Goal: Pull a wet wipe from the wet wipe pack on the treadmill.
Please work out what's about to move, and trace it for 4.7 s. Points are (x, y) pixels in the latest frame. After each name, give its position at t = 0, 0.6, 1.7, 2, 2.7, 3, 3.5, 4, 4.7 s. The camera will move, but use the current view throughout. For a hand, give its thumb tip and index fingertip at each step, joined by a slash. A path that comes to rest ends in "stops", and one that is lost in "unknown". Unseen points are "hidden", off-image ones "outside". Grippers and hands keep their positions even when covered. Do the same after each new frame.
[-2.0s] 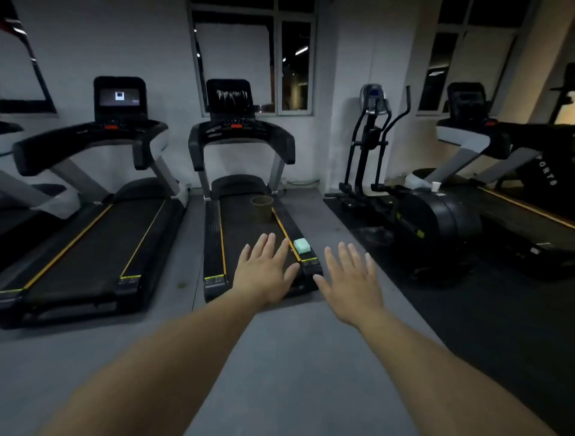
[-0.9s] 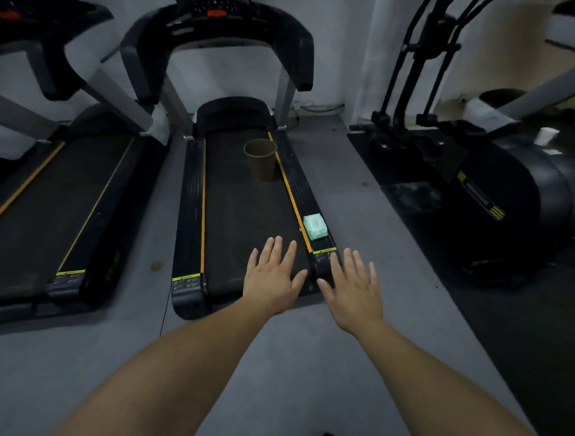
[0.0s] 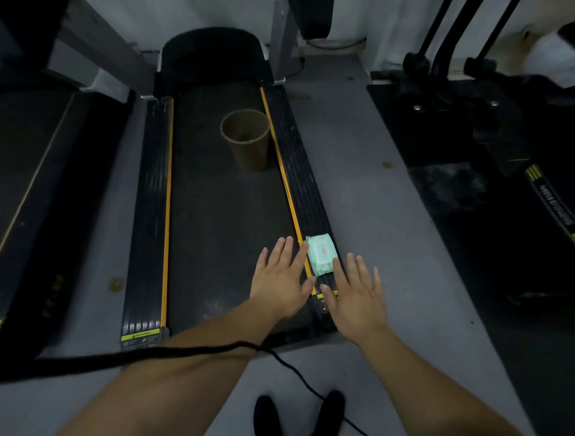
green wet wipe pack with white lid: (322, 254) (322, 254) (321, 251) (319, 249) (318, 247) (317, 245) (319, 243) (324, 239) (324, 239)
white wet wipe: hidden hidden hidden hidden hidden hidden (326, 228) (337, 236) (325, 242)
left hand: (313, 272)/(303, 238) (321, 257)/(309, 227) (319, 267)/(310, 236) (319, 266)/(310, 236) (319, 267)/(311, 236) (319, 268)/(313, 236) (323, 260)/(313, 237) (321, 248)/(315, 227) (321, 235)/(319, 236)
right hand: (326, 283)/(338, 260) (325, 251)/(333, 240) (339, 250)/(342, 240) (319, 252)/(323, 247) (319, 250)/(323, 250) (324, 246)/(325, 249) (333, 228)/(333, 231) (348, 233)/(346, 236) (344, 241)/(343, 247)

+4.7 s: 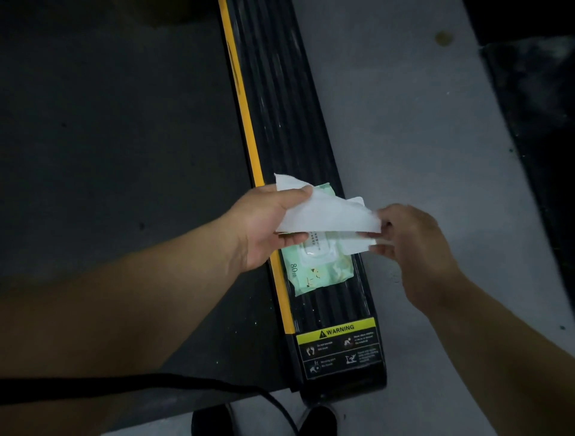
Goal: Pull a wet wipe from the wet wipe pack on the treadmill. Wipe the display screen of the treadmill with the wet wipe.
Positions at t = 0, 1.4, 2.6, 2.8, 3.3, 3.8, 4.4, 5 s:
white wet wipe: (325, 213) (354, 237) (353, 233) (346, 223) (187, 101) hidden hidden hidden
left hand: (313, 193)/(309, 194) (333, 192)/(336, 229) (314, 203)/(321, 211) (316, 223)/(311, 200) (98, 154)/(95, 18) unknown
right hand: (381, 213)/(374, 227) (368, 221)/(327, 207) (364, 231)/(376, 218) (355, 217)/(341, 213) (202, 100)/(173, 94) unknown

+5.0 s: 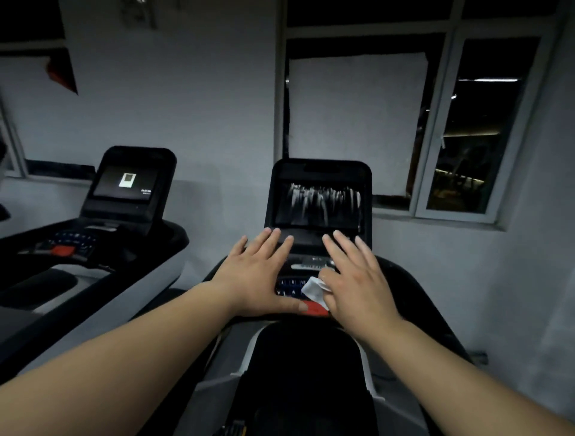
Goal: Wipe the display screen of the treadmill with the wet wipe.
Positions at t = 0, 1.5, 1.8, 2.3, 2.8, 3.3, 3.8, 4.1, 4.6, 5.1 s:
white wet wipe: (315, 290) (292, 207) (286, 205) (280, 180) (282, 198) (283, 181) (280, 221) (287, 189) (287, 217) (290, 195)
left hand: (310, 306)/(291, 232) (279, 210)/(278, 181) (274, 209)/(276, 183) (274, 212)/(274, 187) (275, 210)/(275, 184) (274, 212)/(275, 185) (275, 211)/(275, 185) (274, 212)/(276, 185) (281, 211)/(280, 184) (284, 213)/(283, 186)
right hand: (325, 294)/(325, 285) (296, 205)/(296, 205) (291, 204)/(292, 203) (285, 183)/(285, 180) (285, 208)/(284, 201) (284, 192)/(284, 186) (281, 228)/(281, 223) (288, 200)/(287, 194) (290, 227)/(288, 219) (290, 206)/(292, 199)

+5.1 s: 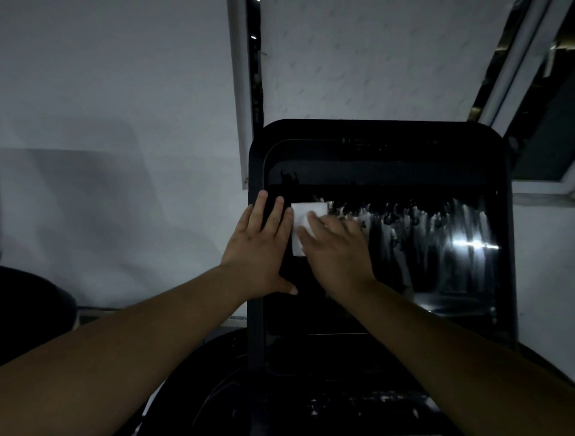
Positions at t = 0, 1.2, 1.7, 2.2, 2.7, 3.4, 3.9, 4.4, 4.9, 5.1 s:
white wet wipe: (307, 224) (322, 277) (325, 205) (336, 268) (337, 202) (347, 301) (347, 207) (350, 298) (356, 200) (361, 218)
left hand: (300, 285)/(288, 203) (299, 288)/(290, 207) (300, 287)/(290, 206) (320, 285)/(308, 205) (322, 286)/(315, 207) (322, 287)/(314, 206) (322, 287)/(314, 207) (322, 286)/(314, 207) (333, 284)/(320, 204) (350, 281)/(340, 201)
right hand: (312, 256)/(311, 234) (327, 308)/(323, 283) (330, 229)/(325, 211) (340, 293)/(335, 272) (340, 230)/(337, 209) (348, 326)/(345, 303) (350, 233)/(346, 214) (356, 324)/(351, 300) (359, 226)/(357, 207) (364, 242)/(363, 223)

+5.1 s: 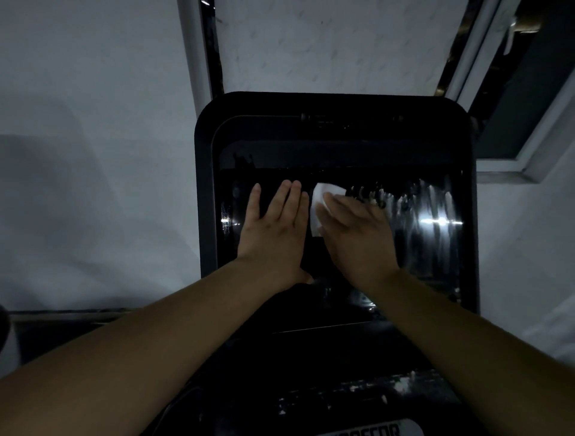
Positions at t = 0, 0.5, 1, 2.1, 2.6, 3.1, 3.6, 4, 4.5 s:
white wet wipe: (325, 204) (329, 299) (329, 188) (350, 201) (357, 276) (362, 190) (371, 287) (374, 232) (380, 240)
left hand: (315, 272)/(301, 186) (311, 275)/(300, 190) (310, 275)/(300, 190) (310, 275)/(300, 190) (350, 277)/(339, 192) (338, 280)/(339, 198) stops
right hand: (329, 230)/(328, 209) (336, 321)/(331, 303) (334, 217)/(331, 197) (353, 228)/(350, 209) (362, 299)/(358, 282) (369, 217)/(365, 198) (380, 308)/(371, 289) (382, 255)/(375, 235) (388, 262)/(381, 243)

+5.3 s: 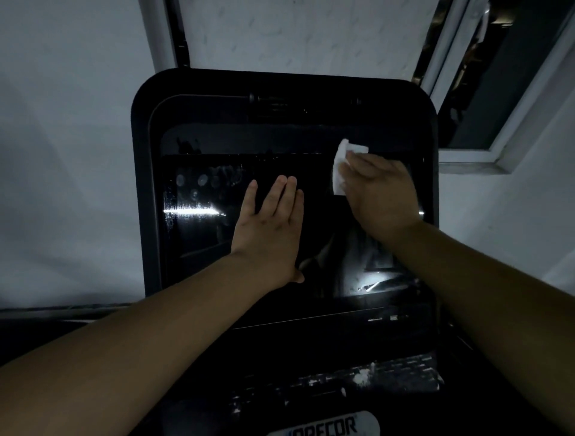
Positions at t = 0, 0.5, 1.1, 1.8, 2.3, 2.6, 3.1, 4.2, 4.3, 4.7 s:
white wet wipe: (346, 163) (356, 255) (359, 164) (372, 272) (376, 167) (387, 232) (393, 210) (410, 229) (409, 198) (409, 163)
left hand: (304, 271)/(295, 183) (329, 261)/(326, 178) (328, 261)/(325, 179) (328, 263)/(325, 178) (352, 257)/(348, 175) (348, 259)/(348, 177) (347, 259)/(348, 178) (368, 253)/(369, 176) stops
right hand: (354, 187)/(350, 169) (365, 275)/(358, 257) (368, 187)/(362, 171) (381, 291)/(372, 274) (384, 191)/(379, 172) (396, 253)/(386, 235) (399, 231)/(392, 215) (420, 250)/(415, 230) (419, 221)/(413, 199) (418, 180)/(410, 170)

